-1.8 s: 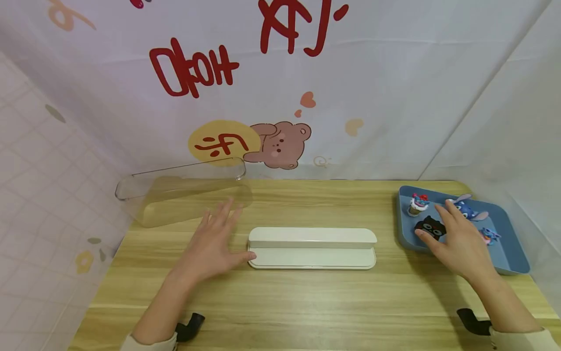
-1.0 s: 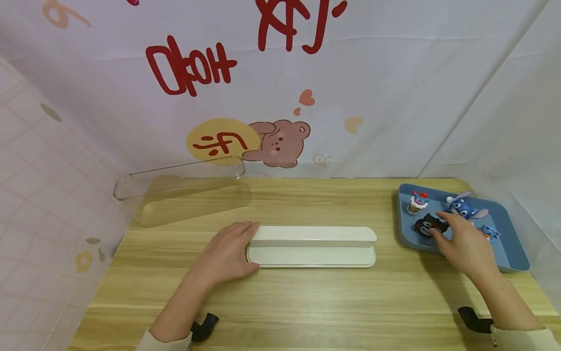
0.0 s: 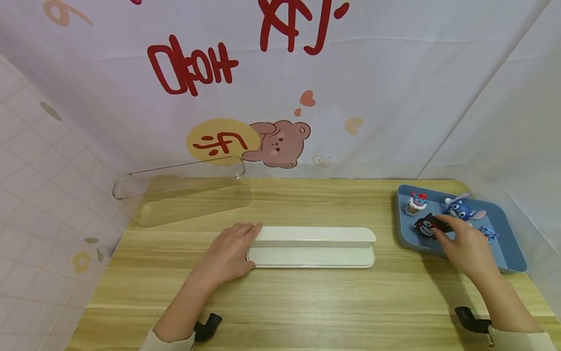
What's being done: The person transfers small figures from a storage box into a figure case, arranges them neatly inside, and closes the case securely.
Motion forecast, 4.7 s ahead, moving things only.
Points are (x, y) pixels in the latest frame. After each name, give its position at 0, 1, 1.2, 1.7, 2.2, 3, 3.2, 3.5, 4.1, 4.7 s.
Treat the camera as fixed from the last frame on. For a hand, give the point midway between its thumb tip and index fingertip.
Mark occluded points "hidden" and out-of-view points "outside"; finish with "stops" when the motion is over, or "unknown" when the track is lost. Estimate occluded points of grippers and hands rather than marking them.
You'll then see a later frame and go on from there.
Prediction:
black cartoon figure: (430, 227) (422, 216) (418, 215) (399, 216) (376, 222) (347, 225) (341, 224) (332, 225) (310, 229) (284, 239)
right hand: (438, 226) (432, 220) (428, 219) (409, 220) (385, 226) (354, 229) (348, 228) (338, 228) (316, 232) (288, 240)

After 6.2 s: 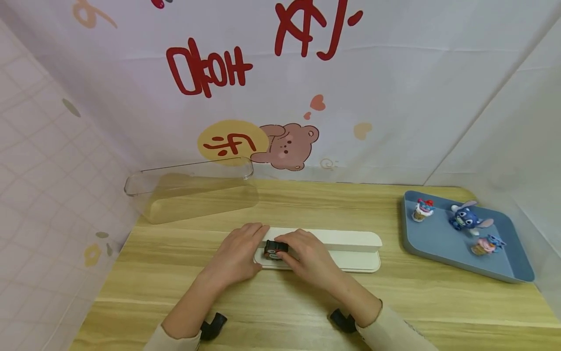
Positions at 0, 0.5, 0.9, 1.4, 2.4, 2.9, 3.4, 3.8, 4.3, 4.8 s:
right hand: (275, 250) (274, 250) (275, 250) (284, 244) (364, 212) (402, 201) (418, 196) (423, 198) (424, 205) (425, 207)

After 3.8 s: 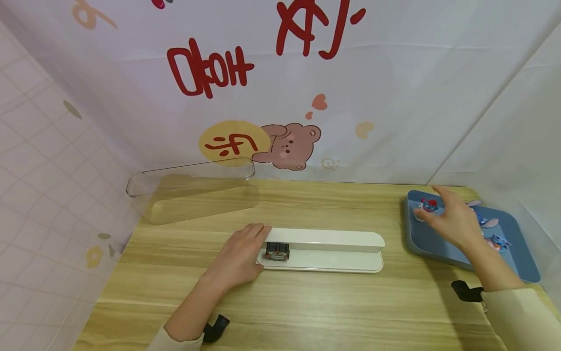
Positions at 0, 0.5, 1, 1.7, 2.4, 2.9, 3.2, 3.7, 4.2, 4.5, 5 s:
white cupcake Stitch figure with red cherries: (427, 207) (427, 207) (428, 207) (430, 206) (435, 205) (432, 205) (424, 206) (413, 210) (400, 215) (391, 218) (374, 223)
right hand: (427, 198) (427, 205) (429, 207) (431, 205) (435, 204) (432, 204) (427, 206) (419, 212) (405, 217) (395, 220) (376, 226)

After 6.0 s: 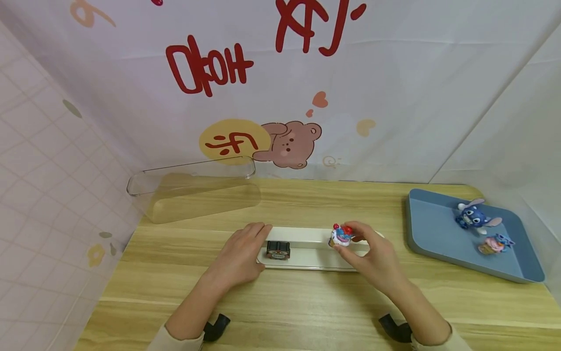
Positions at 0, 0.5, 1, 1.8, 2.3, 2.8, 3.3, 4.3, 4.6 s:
white cupcake Stitch figure with red cherries: (341, 236) (321, 246) (313, 248) (306, 249) stops
right hand: (342, 240) (322, 250) (312, 252) (305, 253) (304, 253) (305, 253) (323, 241) (410, 216) (438, 212)

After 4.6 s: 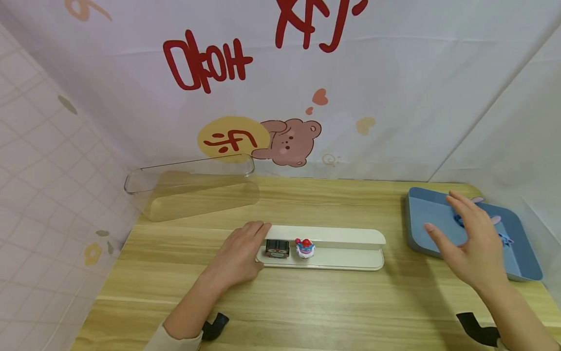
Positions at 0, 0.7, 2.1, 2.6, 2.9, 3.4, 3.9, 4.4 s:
pink ice cream Stitch figure: (506, 240) (506, 240) (497, 241) (498, 240) (500, 238) (496, 235) (486, 232) (472, 227)
right hand: (439, 211) (491, 220) (498, 239) (500, 239) (503, 238) (497, 234) (485, 230) (473, 228)

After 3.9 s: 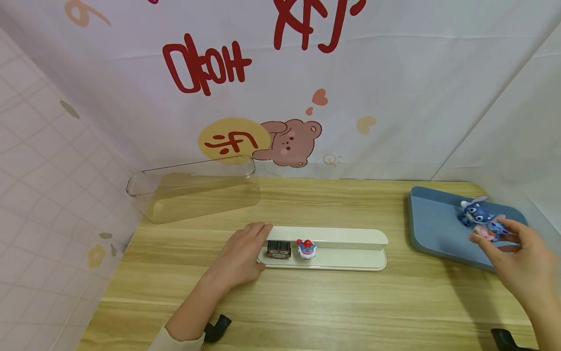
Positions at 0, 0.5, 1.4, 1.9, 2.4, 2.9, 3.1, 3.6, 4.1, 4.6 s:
pink ice cream Stitch figure: (488, 231) (474, 227) (444, 225) (424, 227) (408, 230) (389, 233) (381, 236) (363, 241) (347, 246) (339, 249)
right hand: (489, 229) (476, 227) (445, 226) (427, 229) (410, 232) (388, 235) (383, 239) (362, 244) (348, 249) (339, 251)

